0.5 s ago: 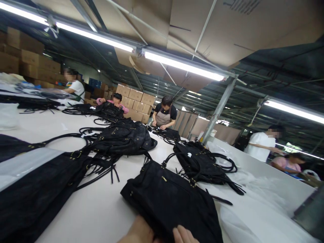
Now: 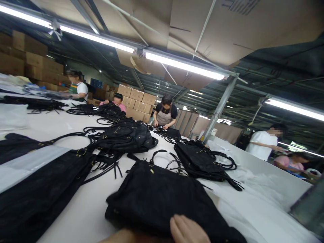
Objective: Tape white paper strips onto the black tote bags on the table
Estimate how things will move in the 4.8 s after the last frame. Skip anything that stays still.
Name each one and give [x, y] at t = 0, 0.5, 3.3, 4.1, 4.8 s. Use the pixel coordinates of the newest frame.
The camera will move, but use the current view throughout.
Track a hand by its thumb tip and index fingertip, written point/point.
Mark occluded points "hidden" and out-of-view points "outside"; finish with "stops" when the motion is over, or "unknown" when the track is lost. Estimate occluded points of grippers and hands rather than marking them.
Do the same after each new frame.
black tote bag: [165, 201] [161, 211] [161, 184] stops
right hand: [187, 229]/[174, 223] [175, 242]/[164, 228] [175, 164]/[176, 168] [175, 168]/[173, 169] unknown

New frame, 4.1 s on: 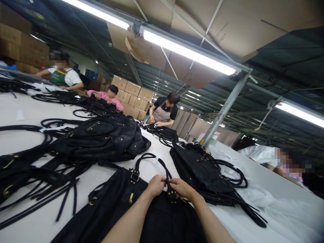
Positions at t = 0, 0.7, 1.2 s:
left hand: [170, 183]/[167, 186] [152, 175]/[149, 168] [158, 166]/[157, 167]

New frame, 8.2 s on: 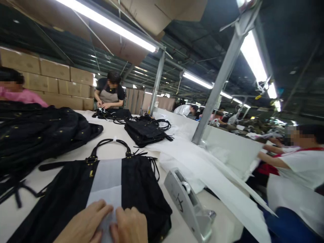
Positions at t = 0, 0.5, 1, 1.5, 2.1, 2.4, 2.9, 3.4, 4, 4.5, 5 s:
white paper strip: [106, 192] [106, 195] [107, 198] [101, 202] [101, 193] [101, 193] [101, 193] [101, 194] [102, 193] [104, 193] [104, 192]
piece of clear tape: hidden [196, 194] [212, 214] [162, 204] [113, 194] [115, 190] [116, 183] [113, 191] [115, 193] [119, 187] [114, 192]
left hand: [97, 228]/[111, 212] [106, 215]/[113, 208] [107, 213]/[114, 210] [104, 221]/[113, 215] [106, 227]/[114, 218] [107, 229]/[114, 219] [108, 228]/[114, 221] [104, 228]/[111, 225] [103, 223]/[111, 224] stops
right hand: [118, 228]/[118, 219] [200, 189]/[202, 203] [217, 213]/[218, 219] unknown

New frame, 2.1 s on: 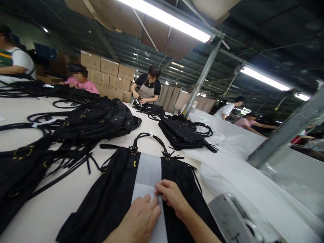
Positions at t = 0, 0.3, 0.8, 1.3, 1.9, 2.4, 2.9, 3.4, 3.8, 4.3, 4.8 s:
piece of clear tape: [156, 192] [157, 187] [162, 182] [157, 188] [158, 191] [162, 187] [158, 190] [159, 188] [157, 193] stops
left hand: [151, 224]/[157, 217] [152, 226]/[157, 218] [153, 226]/[157, 220] [149, 223]/[154, 223] [148, 218]/[155, 222] [147, 219]/[154, 223] [147, 220]/[154, 222] [151, 214]/[155, 219] [157, 204]/[153, 207] [154, 205]/[152, 206] [149, 204]/[154, 204]
right hand: [156, 186]/[157, 190] [157, 181]/[157, 186] [161, 177]/[163, 180] [157, 185]/[159, 187] [159, 184]/[159, 187] [162, 184]/[162, 189] [159, 182]/[160, 186] [159, 181]/[160, 187] [157, 183]/[157, 190] stops

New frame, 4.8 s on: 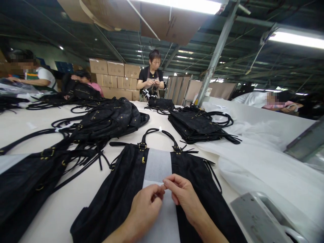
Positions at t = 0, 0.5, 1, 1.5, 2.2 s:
piece of clear tape: [163, 188] [163, 191] [166, 191] [174, 187] [170, 185]
left hand: [157, 201]/[163, 201] [161, 196]/[163, 205] [161, 197]/[164, 208] [160, 207]/[162, 188] [160, 208]/[169, 200]
right hand: [164, 180]/[164, 186] [164, 180]/[165, 186] [167, 179]/[166, 186] [172, 178]/[174, 184] [169, 179]/[171, 186]

